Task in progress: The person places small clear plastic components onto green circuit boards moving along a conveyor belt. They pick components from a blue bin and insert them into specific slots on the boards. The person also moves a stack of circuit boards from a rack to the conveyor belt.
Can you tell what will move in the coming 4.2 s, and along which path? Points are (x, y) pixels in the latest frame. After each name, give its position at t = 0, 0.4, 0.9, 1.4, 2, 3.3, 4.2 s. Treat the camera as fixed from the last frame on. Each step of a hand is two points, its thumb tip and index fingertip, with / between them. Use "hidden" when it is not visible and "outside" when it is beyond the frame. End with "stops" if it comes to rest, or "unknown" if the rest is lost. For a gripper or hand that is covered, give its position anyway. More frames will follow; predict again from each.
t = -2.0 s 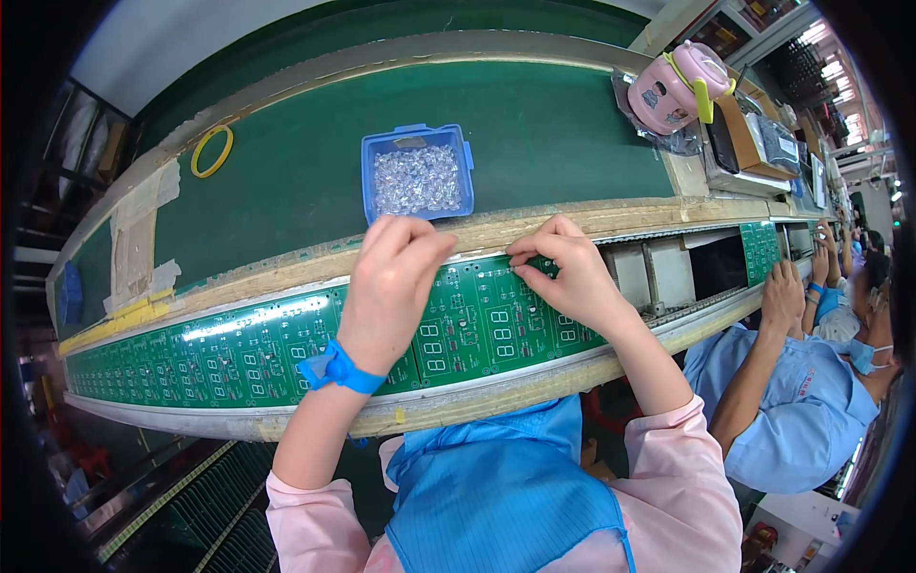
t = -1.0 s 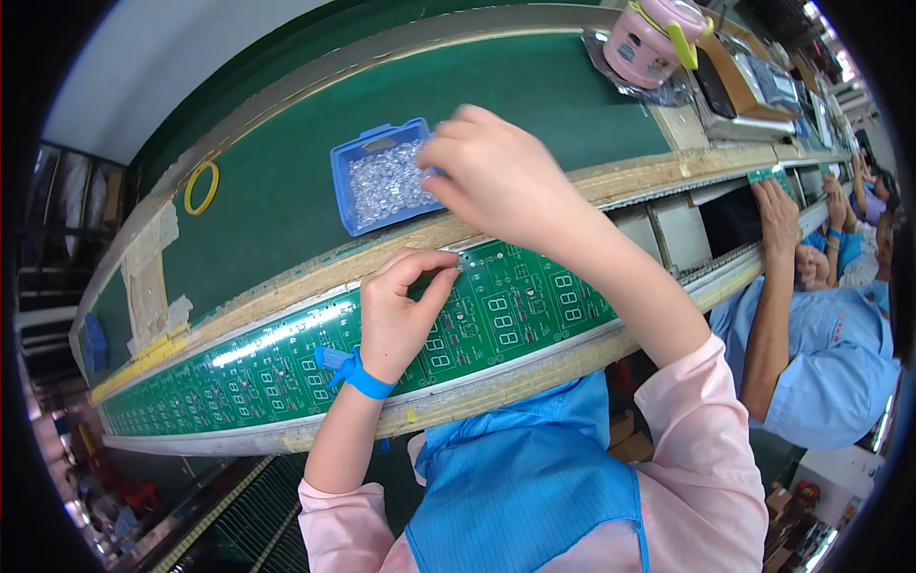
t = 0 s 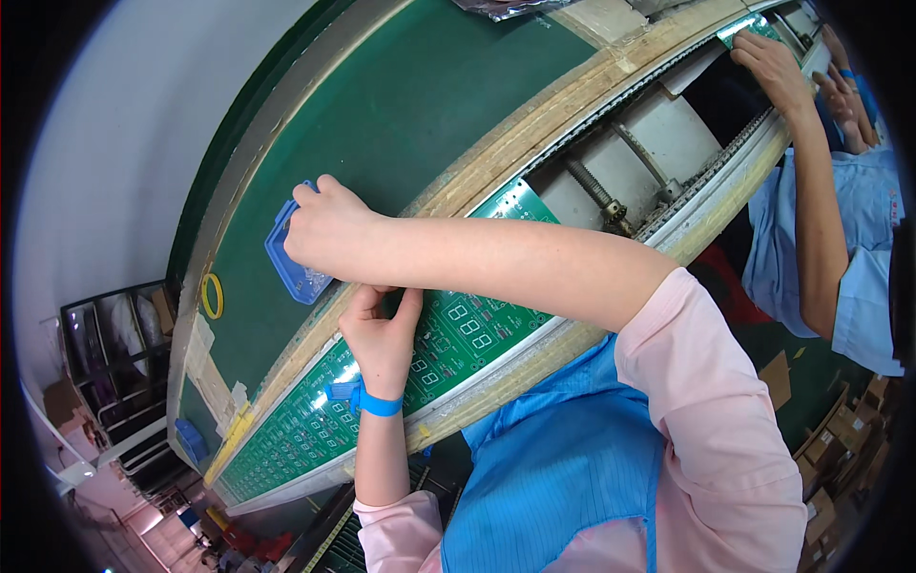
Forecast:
small clear plastic component: hidden hidden hidden hidden (416, 265) (444, 254) (445, 260)
left hand: (417, 285)/(406, 274) (414, 283)/(406, 276) (419, 283)/(405, 268) (381, 283)/(373, 273) (331, 240)/(328, 233) (403, 306)/(396, 298) unknown
right hand: (322, 248)/(325, 242) (309, 241)/(314, 236) (308, 253)/(311, 245) (325, 223)/(300, 229) (419, 259)/(404, 257) (457, 252)/(449, 245) (463, 259)/(448, 254)

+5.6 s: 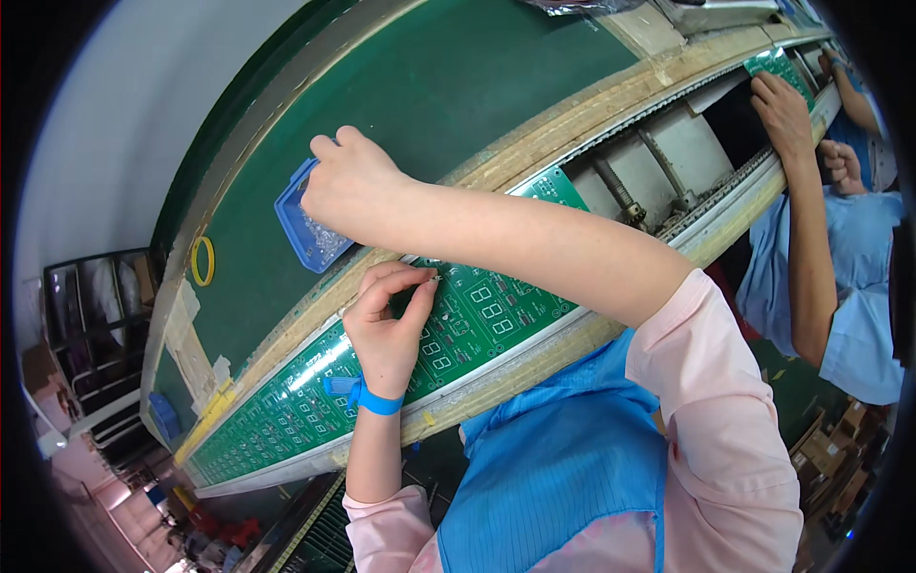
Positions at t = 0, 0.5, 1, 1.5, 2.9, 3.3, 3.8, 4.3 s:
green circuit board panel: (491, 294) (491, 294) (491, 294) (491, 294) (503, 282) stops
small clear plastic component: hidden hidden hidden hidden (481, 203) (481, 235) (460, 287) (459, 274)
left hand: (431, 288)/(426, 274) (431, 287)/(426, 279) (435, 288)/(432, 278) (434, 282)/(432, 276) (423, 322)/(367, 260) (364, 240)/(325, 205) (346, 217)/(341, 210) (325, 219)/(319, 207)
right hand: (342, 208)/(346, 203) (329, 218)/(330, 212) (333, 224)/(332, 215) (336, 219)/(339, 216) (477, 188)/(478, 182) (494, 228)/(494, 221) (477, 280)/(467, 276) (476, 276)/(464, 276)

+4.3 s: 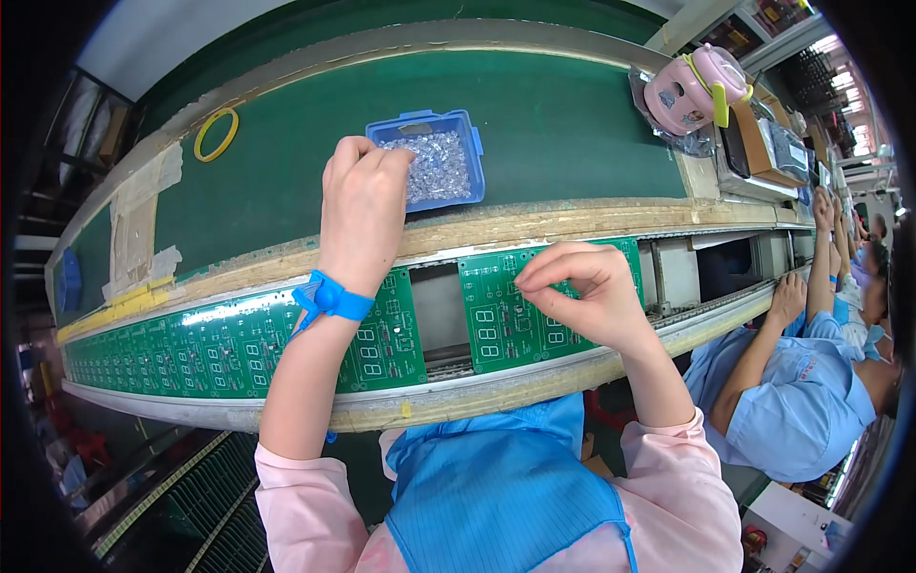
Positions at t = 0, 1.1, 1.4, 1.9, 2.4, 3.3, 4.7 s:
green circuit board panel: (551, 304) (561, 298) (569, 288) (579, 294) (568, 295) (568, 301) (741, 263)
green circuit board panel: (349, 335) (349, 335) (297, 330) (314, 315) (382, 327) (398, 323) (468, 314)
green circuit board panel: (212, 352) (208, 349) (157, 359) (169, 335) (200, 352) stops
left hand: (405, 170)/(407, 157) (238, 320)/(240, 308) (157, 347)/(154, 344) (158, 339)/(152, 339) (180, 323)/(177, 316) (463, 271)/(468, 260) (471, 302)/(477, 290)
right hand: (530, 294)/(524, 288) (485, 354)/(477, 354) (486, 357)/(479, 346) (486, 351)/(479, 344) (531, 323)/(532, 319) (526, 308)/(519, 297) (547, 264)/(551, 257)

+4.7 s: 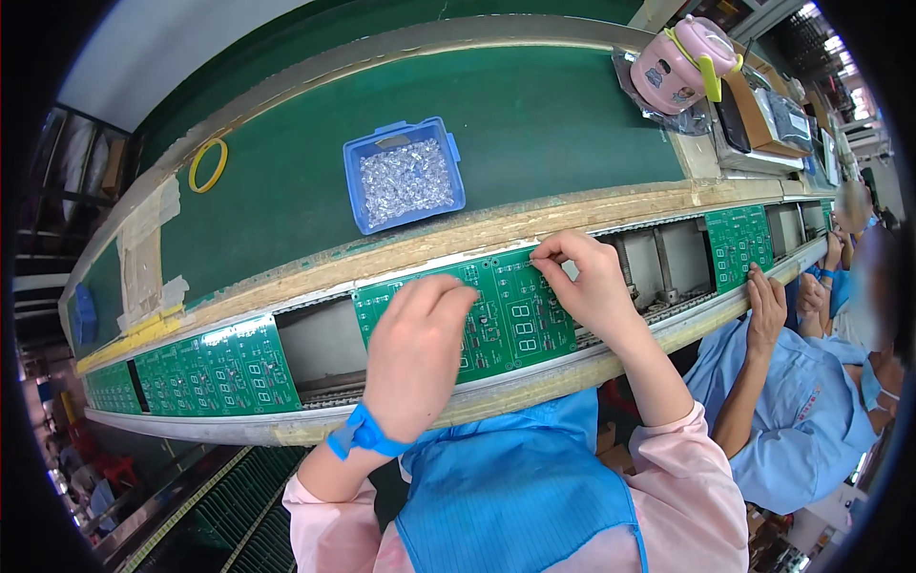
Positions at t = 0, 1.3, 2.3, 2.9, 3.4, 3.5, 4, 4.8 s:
left hand: (462, 309)/(466, 297) (490, 284)/(496, 273) (480, 278)/(477, 265) (476, 271)/(472, 262) (482, 270)/(486, 264) (484, 269)/(488, 263) (478, 270)/(479, 261) (495, 270)/(510, 260)
right hand: (541, 261)/(544, 255) (544, 265)/(547, 262) (421, 180)/(420, 175) (427, 153)/(427, 152) (536, 165)/(532, 159) (534, 166)/(529, 160) (539, 163)/(536, 158) (532, 169)/(526, 165)

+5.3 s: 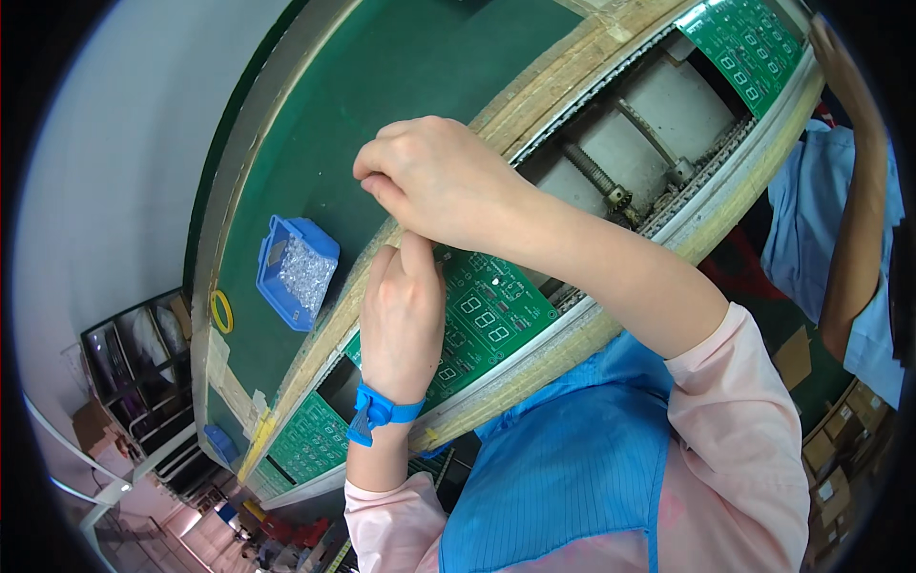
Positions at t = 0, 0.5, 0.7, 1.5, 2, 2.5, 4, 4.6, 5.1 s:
small clear plastic component: hidden hidden hidden (357, 185) (375, 238) (382, 324) hidden hidden hidden
left hand: (427, 265)/(421, 244) (439, 267)/(421, 243) (442, 265)/(422, 239) (456, 296)/(388, 256) (317, 273)/(303, 257) (303, 272)/(301, 257) (391, 308)/(385, 292) (396, 303)/(387, 295) (410, 296)/(400, 290)
right hand: (373, 182)/(373, 174) (373, 181)/(371, 180) (372, 179)/(370, 179) (366, 189)/(355, 176) (379, 236)/(365, 232) (396, 321)/(375, 312) (446, 269)/(406, 273) (327, 238)/(315, 233) (312, 253)/(309, 246)

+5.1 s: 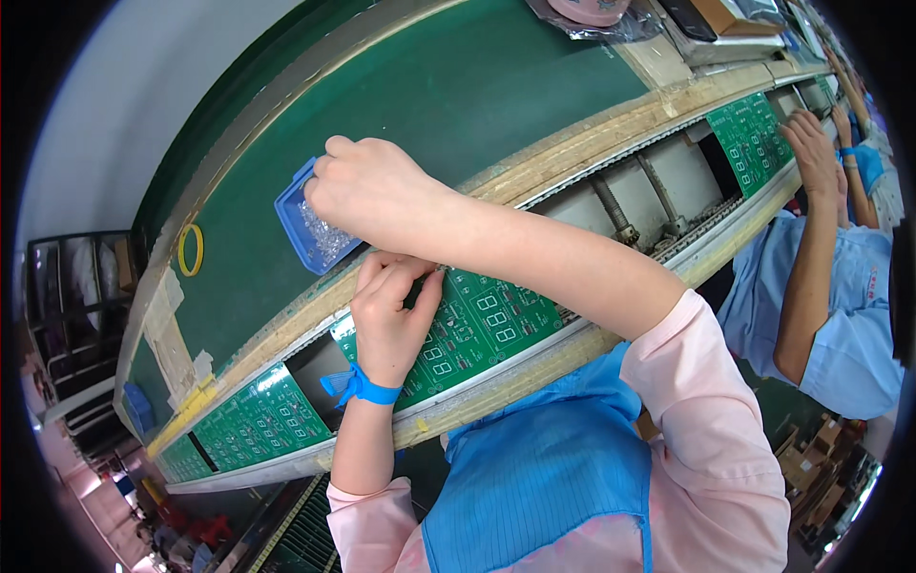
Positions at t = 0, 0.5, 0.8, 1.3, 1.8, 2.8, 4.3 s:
green circuit board panel: (448, 327) (448, 327) (448, 327) (448, 327) (472, 306) (464, 313) (464, 313)
left hand: (434, 275)/(430, 265) (436, 277)/(437, 265) (438, 278)/(437, 272) (450, 270)/(453, 252) (446, 332)/(407, 241) (340, 214)/(337, 209) (440, 264)/(439, 252)
right hand: (342, 204)/(341, 195) (335, 203)/(331, 194) (330, 204)/(327, 195) (405, 178)/(392, 168) outside outside (529, 252)/(522, 239)

